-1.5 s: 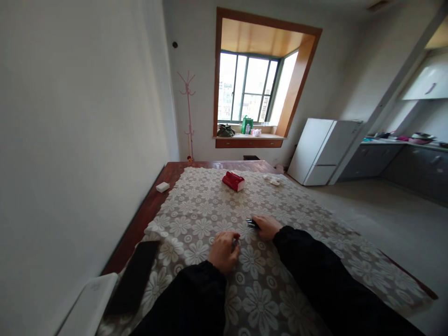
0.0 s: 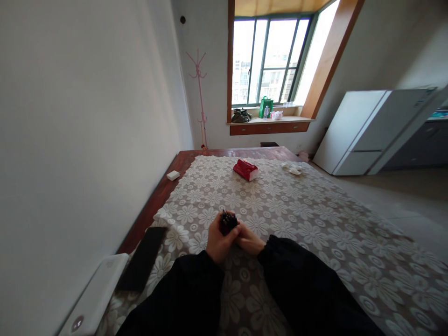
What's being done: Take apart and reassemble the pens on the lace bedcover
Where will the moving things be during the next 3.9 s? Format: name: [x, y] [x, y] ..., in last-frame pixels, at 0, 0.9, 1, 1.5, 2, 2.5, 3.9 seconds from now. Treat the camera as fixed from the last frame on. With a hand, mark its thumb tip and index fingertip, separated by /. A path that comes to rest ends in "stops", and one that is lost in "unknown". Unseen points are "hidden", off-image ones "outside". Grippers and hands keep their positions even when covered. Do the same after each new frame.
bunch of pens: [228, 222] [230, 221] [229, 221] [230, 221] [231, 220] [232, 207] [207, 205]
left hand: [239, 227]/[234, 217] [232, 221]/[232, 217] [232, 220]/[232, 217] [232, 220]/[235, 220] [234, 220]/[235, 217] [220, 222]/[222, 219] [185, 238]/[183, 219]
right hand: [226, 234]/[217, 223] [227, 233]/[225, 231] [227, 232]/[226, 231] [227, 232]/[227, 233] [227, 234]/[225, 231] [229, 214]/[228, 212] [226, 216]/[224, 215]

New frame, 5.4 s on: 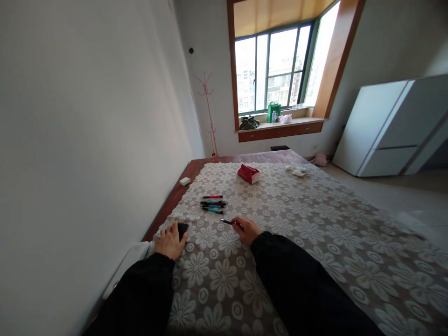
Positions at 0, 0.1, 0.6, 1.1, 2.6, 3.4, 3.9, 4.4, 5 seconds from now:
red pen barrel: [235, 224] [235, 223] [237, 223] [239, 212] [240, 225] stops
black pen grip section: [227, 222] [228, 221] [230, 220] [235, 205] [233, 223] [233, 221] [234, 225] [232, 228] [232, 224]
black smartphone: [179, 233] [178, 233] [181, 224] [172, 225] [180, 225] [171, 235] [171, 235] [171, 235] [181, 220]
left hand: [185, 232]/[177, 222] [183, 234]/[176, 224] [186, 223]/[181, 213] [203, 219]/[200, 213] [181, 230]/[179, 216] [233, 226]/[236, 223] [233, 227]/[232, 227] [231, 227]/[227, 233] [187, 221]/[184, 213]
right hand: [234, 225]/[231, 224] [234, 225]/[231, 223] [235, 223]/[233, 222] [240, 214]/[237, 213] [241, 224]/[242, 230] stops

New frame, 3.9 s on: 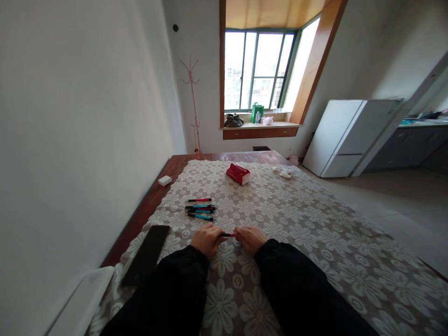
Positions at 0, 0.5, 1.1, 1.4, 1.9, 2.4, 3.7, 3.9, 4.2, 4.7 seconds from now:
black smartphone: [147, 254] [147, 254] [161, 236] [162, 237] [135, 258] stops
left hand: [227, 238]/[225, 237] [224, 239]/[220, 245] [169, 234]/[165, 223] [166, 236]/[161, 224] [201, 231]/[204, 221] [219, 232]/[218, 240] [217, 229]/[215, 241] [218, 232]/[219, 233] [217, 232]/[221, 232] [216, 232]/[221, 228]
right hand: [235, 235]/[237, 239] [235, 238]/[237, 241] [235, 234]/[236, 238] [235, 234]/[237, 237] [235, 233]/[236, 236] [234, 235]/[234, 236] [234, 236]/[233, 234] [236, 234]/[235, 233] [237, 230]/[231, 231] [237, 228]/[236, 231]

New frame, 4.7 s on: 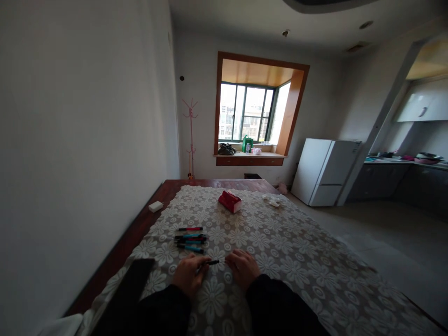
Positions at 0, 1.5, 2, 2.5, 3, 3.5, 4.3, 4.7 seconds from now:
left hand: [206, 267]/[212, 261] [209, 271]/[212, 261] [210, 273]/[212, 273] [207, 270]/[208, 266] [201, 275]/[211, 265] [203, 271]/[212, 264] [209, 275]/[212, 273] [207, 274]/[210, 272]
right hand: [228, 261]/[227, 265] [228, 267]/[226, 267] [231, 265]/[230, 266] [234, 264]/[231, 265] [229, 267]/[224, 267] [228, 270]/[228, 268] [225, 272]/[226, 271] [236, 262]/[232, 260]

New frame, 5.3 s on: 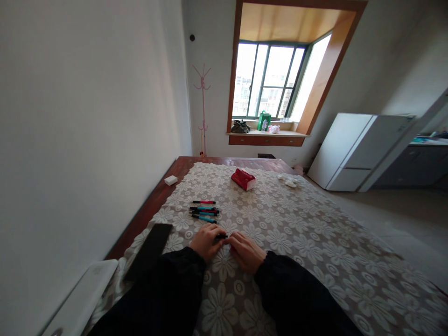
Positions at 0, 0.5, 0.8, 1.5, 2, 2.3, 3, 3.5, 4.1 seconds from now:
red pen barrel: [237, 237] [230, 244] [230, 242] [236, 238] stops
right hand: [233, 250]/[225, 247] [235, 245]/[233, 246] [234, 243]/[229, 243] [240, 237]/[235, 239] [240, 238]/[235, 236] [234, 245]/[231, 244] [234, 248]/[229, 245] [240, 242]/[235, 239] [237, 241]/[234, 241]

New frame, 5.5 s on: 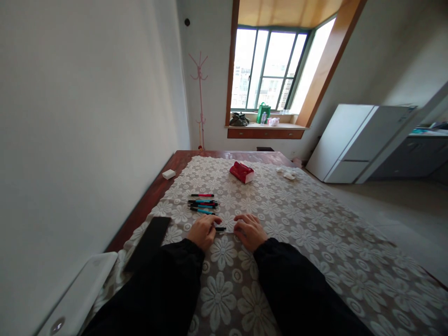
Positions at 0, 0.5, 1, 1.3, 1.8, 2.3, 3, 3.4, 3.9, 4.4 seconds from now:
left hand: [212, 227]/[222, 223] [210, 229]/[216, 226] [214, 233]/[221, 230] [215, 233]/[222, 232] [216, 232]/[222, 233] [214, 232]/[222, 230] [221, 229]/[222, 229] [217, 226]/[221, 220] [217, 226]/[220, 225] [218, 227]/[222, 224]
right hand: [236, 231]/[235, 230] [250, 223]/[247, 224] [250, 226]/[248, 227] [250, 227]/[248, 227] [248, 228]/[246, 228] [241, 230]/[239, 230] [242, 227]/[240, 228] [254, 222]/[251, 222] [253, 223]/[250, 224] [246, 225]/[244, 226]

